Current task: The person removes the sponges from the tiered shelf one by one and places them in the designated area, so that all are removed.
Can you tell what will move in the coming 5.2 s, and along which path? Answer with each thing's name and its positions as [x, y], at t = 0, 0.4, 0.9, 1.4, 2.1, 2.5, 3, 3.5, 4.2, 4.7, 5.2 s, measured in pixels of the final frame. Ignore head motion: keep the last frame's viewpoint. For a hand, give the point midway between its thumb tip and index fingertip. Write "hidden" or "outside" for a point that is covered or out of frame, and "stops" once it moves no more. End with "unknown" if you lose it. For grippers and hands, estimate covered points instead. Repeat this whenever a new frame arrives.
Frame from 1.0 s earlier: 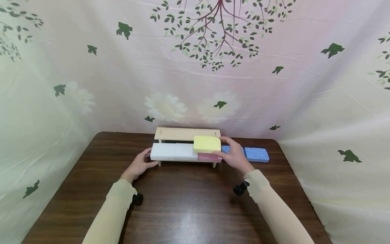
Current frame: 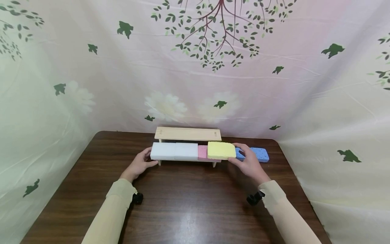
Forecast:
yellow sponge: [221, 150] [226, 154] [234, 159] [240, 163] [237, 166] [234, 168] [237, 168] stops
right hand: [233, 152] [238, 155] [247, 161] [253, 165] [248, 168] stops

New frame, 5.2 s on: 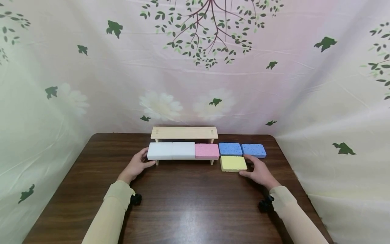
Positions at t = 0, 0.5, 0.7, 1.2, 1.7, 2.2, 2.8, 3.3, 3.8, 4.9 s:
pink sponge: [207, 150] [207, 150] [207, 150] [207, 150] [207, 150] [207, 150] [207, 150] [207, 150] [209, 151] [222, 152]
right hand: [246, 164] [246, 165] [246, 165] [243, 162] [229, 157] [221, 154] [217, 151] [217, 151] [219, 152] [232, 154]

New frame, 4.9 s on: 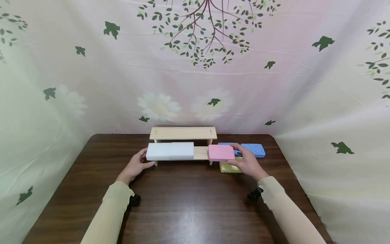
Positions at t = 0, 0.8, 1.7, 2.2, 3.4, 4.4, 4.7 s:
pink sponge: [221, 152] [237, 152] [254, 157] [258, 161] [257, 165] stops
right hand: [231, 154] [247, 154] [267, 159] [270, 163] stops

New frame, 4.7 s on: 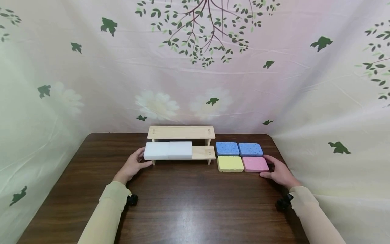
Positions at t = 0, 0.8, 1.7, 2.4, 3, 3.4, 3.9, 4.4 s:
right hand: [266, 165] [254, 153] [215, 152] [202, 152] [197, 151] [194, 151] stops

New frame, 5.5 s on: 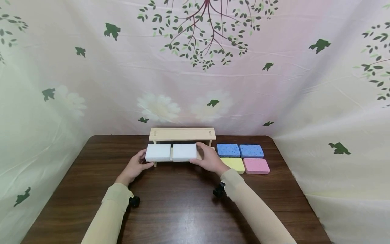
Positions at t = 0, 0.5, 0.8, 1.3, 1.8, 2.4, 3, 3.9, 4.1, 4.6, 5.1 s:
white sponge: [185, 152] [188, 154] [191, 155] [196, 159] [202, 161] [210, 166] [221, 171] [231, 180] [233, 180] [235, 182] [236, 183]
right hand: [195, 152] [199, 154] [201, 155] [206, 158] [213, 162] [221, 166] [232, 172] [242, 181] [244, 181] [246, 183] [247, 184]

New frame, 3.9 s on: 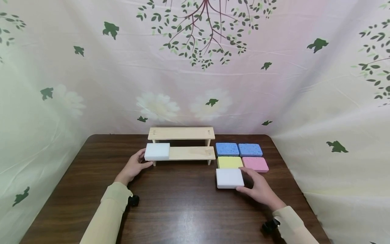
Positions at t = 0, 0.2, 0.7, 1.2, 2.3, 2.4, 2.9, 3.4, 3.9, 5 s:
right hand: [241, 179] [243, 180] [245, 182] [245, 182] [247, 182] [247, 182] [244, 175] [230, 169] [215, 165] [189, 160]

